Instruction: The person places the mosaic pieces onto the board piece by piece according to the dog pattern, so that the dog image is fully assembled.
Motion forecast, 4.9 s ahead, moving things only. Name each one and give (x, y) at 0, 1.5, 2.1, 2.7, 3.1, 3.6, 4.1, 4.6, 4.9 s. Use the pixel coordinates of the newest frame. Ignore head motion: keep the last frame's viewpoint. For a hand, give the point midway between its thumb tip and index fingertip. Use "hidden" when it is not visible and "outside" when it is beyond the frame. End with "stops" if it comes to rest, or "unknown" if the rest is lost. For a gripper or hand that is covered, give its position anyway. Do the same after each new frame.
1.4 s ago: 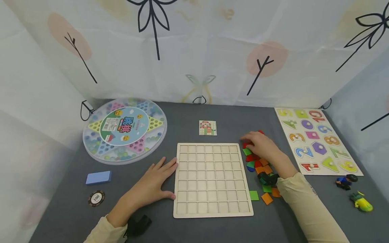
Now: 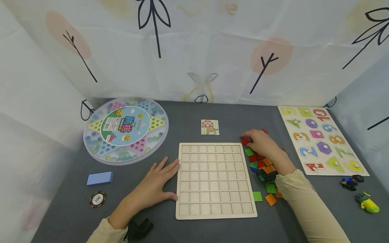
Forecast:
red quarter-circle tile: (246, 142) (195, 147) stops
orange square tile: (256, 138) (256, 138) (256, 138) (247, 136) (208, 147) (203, 148) stops
right hand: (241, 141) (190, 150) (219, 141) (240, 138) (204, 149) (204, 144) (260, 134) (260, 134) (258, 132)

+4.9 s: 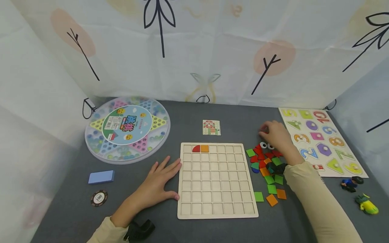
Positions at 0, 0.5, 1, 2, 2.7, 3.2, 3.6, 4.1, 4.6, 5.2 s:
red quarter-circle tile: (264, 130) (260, 130) (253, 132) (212, 147) stops
red quarter-circle tile: (257, 151) (257, 151) (257, 151) hidden (257, 149) (249, 145) (199, 151) (187, 156) stops
right hand: (259, 133) (258, 134) (248, 134) (208, 148) (254, 152) (244, 148) (196, 153) (183, 158) (235, 148) (243, 151)

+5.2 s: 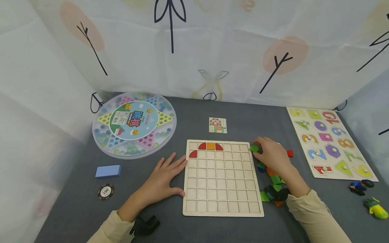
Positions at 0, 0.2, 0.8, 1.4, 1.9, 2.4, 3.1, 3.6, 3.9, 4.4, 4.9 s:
green square tile: (254, 148) (237, 147) (193, 164) stops
red quarter-circle tile: (261, 158) (261, 158) (261, 158) (261, 158) (261, 158) (261, 157) (262, 157) (261, 159) (261, 158) (260, 157) (253, 153)
right hand: (249, 150) (233, 150) (191, 165) (193, 162) (253, 157) (254, 158) (258, 159) (258, 158) (257, 159) (256, 159) (246, 156)

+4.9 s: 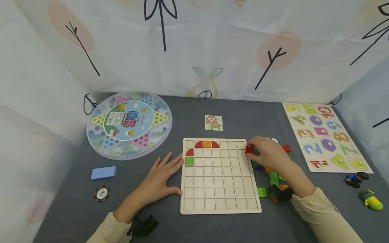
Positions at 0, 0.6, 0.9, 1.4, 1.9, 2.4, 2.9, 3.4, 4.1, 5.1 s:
red quarter-circle tile: (249, 150) (189, 170) stops
round eye tile: (267, 140) (267, 140) (267, 140) (267, 140) (267, 141) (240, 139) (199, 152) stops
red triangle tile: (261, 140) (261, 140) (261, 140) (261, 140) (261, 140) (261, 140) (261, 140) (261, 140) (261, 139) (207, 152)
right hand: (243, 153) (186, 170) (186, 170) (210, 153) (264, 140) (236, 141) (195, 152) (207, 149) (258, 141) (204, 154)

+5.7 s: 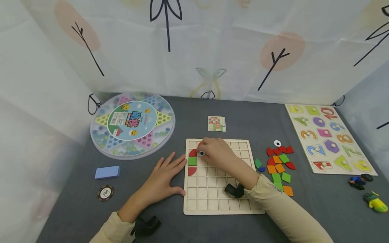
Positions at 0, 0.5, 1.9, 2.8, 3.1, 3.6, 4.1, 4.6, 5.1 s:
round eye tile: (277, 143) (277, 143) (220, 154) stops
right hand: (196, 156) (233, 140) (215, 156) (213, 155) (213, 156) (213, 156) (258, 147) (264, 151) (263, 152)

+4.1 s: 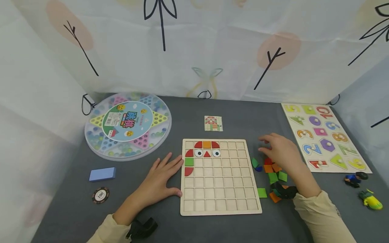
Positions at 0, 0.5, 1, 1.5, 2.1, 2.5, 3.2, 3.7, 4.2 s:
red quarter-circle tile: (266, 151) (265, 150) (263, 149) (218, 156) (198, 161) stops
right hand: (254, 146) (261, 151) (260, 151) (217, 159) (195, 164) (209, 159) (262, 164) (255, 158) (257, 160)

